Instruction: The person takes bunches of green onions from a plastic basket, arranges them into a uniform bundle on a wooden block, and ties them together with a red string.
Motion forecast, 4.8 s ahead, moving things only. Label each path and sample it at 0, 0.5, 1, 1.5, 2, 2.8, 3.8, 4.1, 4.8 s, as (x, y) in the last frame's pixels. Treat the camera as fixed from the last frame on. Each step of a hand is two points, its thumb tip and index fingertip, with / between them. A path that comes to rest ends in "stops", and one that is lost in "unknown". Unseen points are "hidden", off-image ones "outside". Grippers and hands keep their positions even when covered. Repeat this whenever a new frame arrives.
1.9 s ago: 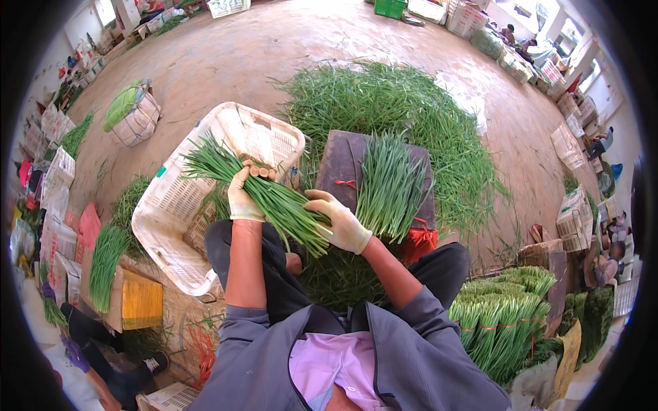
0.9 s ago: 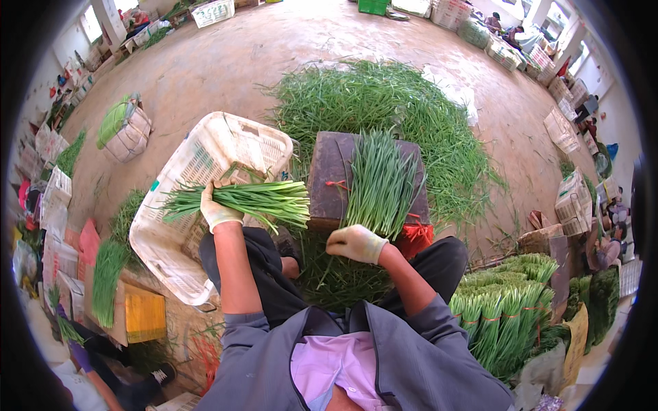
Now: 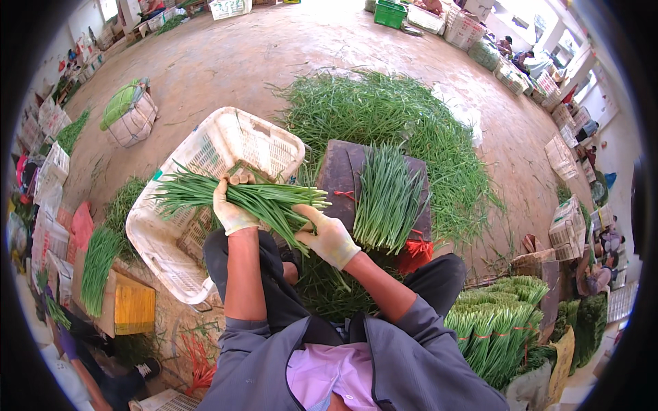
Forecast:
small bunch of green onions: (247, 199) (258, 202) (249, 198) (246, 198) (238, 200) (241, 199) (248, 197) (237, 196) (268, 196)
left hand: (222, 180)/(226, 178) (230, 178)/(235, 181) (222, 182)/(229, 184) (229, 181)/(236, 181) (218, 185)/(227, 184) (217, 184)/(224, 184) (217, 184)/(224, 184) (202, 184)/(210, 187) (270, 187)/(276, 184)
right hand: (300, 233)/(298, 210) (312, 221)/(306, 215) (337, 249)/(333, 241) (287, 215)/(289, 209) (337, 273)/(337, 263) (344, 279)/(341, 271) (310, 206)/(307, 205) (329, 226)/(330, 218) (292, 193)/(290, 187)

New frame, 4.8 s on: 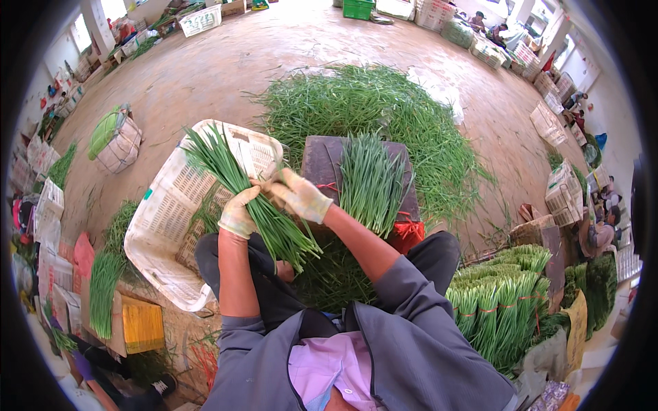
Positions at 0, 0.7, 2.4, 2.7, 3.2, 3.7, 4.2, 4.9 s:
red string: (328, 187) (328, 187) (328, 187) (328, 187) (328, 187) (328, 187) (328, 187) (369, 223)
left hand: (253, 187)/(259, 184) (240, 174)/(244, 162) (366, 198)/(331, 197) (376, 204)/(338, 189) (375, 205)/(338, 187) (373, 215)/(336, 189) (372, 219)/(339, 190) (359, 225)/(339, 198)
right hand: (274, 189)/(272, 184) (296, 209)/(293, 205) (364, 209)/(384, 202) (374, 219)/(381, 213) (371, 227)/(377, 219) (359, 228)/(363, 219) (356, 229)/(355, 228) (376, 224)/(370, 226)

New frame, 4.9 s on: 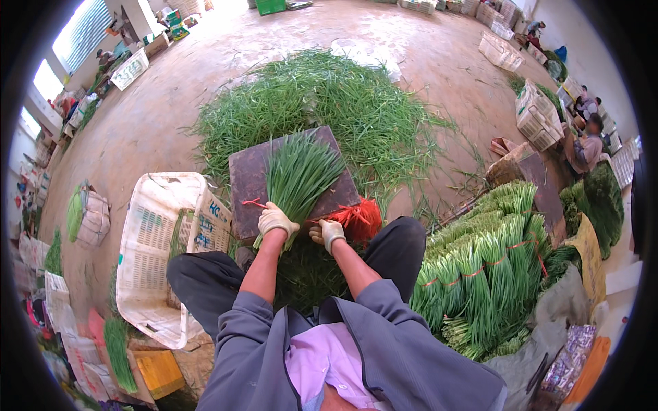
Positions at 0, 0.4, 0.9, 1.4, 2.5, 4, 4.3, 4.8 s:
red string: (308, 221) (266, 205) (290, 215) (280, 213) (271, 209) (266, 202) (269, 208) (264, 206)
left hand: (298, 226)/(271, 207) (302, 225)/(274, 205) (270, 205)/(263, 214) (262, 206)/(260, 208) (274, 213)/(273, 211) (271, 203)/(269, 207) (266, 205)/(264, 205) (284, 236)/(252, 210)
right hand: (321, 217)/(316, 221) (295, 217)/(296, 216) (295, 219)/(297, 217) (287, 218)/(293, 216) (275, 213)/(283, 214) (273, 207)/(271, 202) (269, 213)/(270, 212) (265, 210)/(268, 215)

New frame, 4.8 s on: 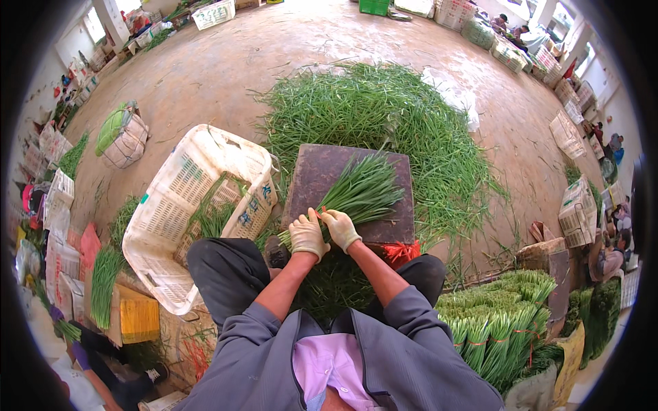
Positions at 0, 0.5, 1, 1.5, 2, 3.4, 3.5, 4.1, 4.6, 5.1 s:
large bundle of green onions: (350, 200) (327, 193) (325, 173) (376, 199) (347, 194) (320, 186) (320, 188) (313, 186) (316, 184) (319, 188)
red string: (322, 212) (322, 209) (325, 213) hidden hidden (315, 204) stops
left hand: (328, 246)/(306, 209) (320, 221)/(329, 219) (329, 234)/(325, 200) (340, 234)/(334, 195) (323, 218)/(331, 211) (327, 217)/(289, 197) (327, 223)/(290, 198) (318, 222)/(286, 198) (319, 219)/(291, 196) (319, 218)/(296, 201)
right hand: (322, 216)/(321, 221) (339, 209)/(327, 213) (326, 222)/(335, 199) (350, 233)/(351, 217) (337, 237)/(335, 223) (329, 221)/(329, 223) (330, 226)/(330, 227) (328, 267)/(328, 271) (342, 191)/(339, 192) (318, 230)/(326, 224)

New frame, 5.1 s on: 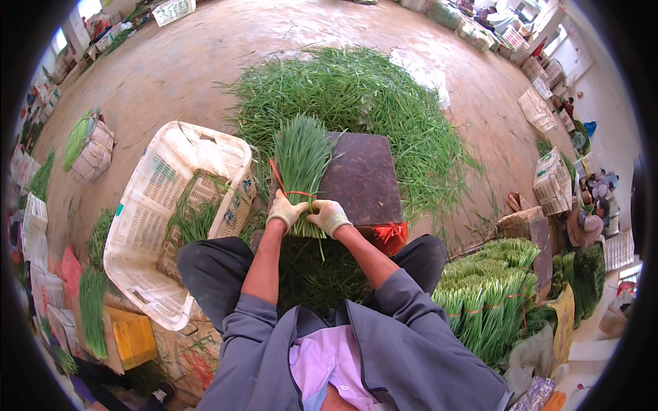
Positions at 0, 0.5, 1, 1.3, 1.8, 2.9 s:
single green onion leaf: (321, 247) (321, 245) (321, 241) (318, 261) (331, 115) hidden
left hand: (306, 206)/(279, 190) (309, 206)/(278, 188) (310, 205)/(275, 188) (320, 217)/(278, 187) (308, 218)/(275, 188) (310, 211)/(276, 189)
right hand: (307, 218)/(314, 211) (315, 219)/(314, 221) (322, 249)/(324, 249) (326, 297)/(328, 302) (342, 209)/(338, 215) (299, 244)/(299, 240)

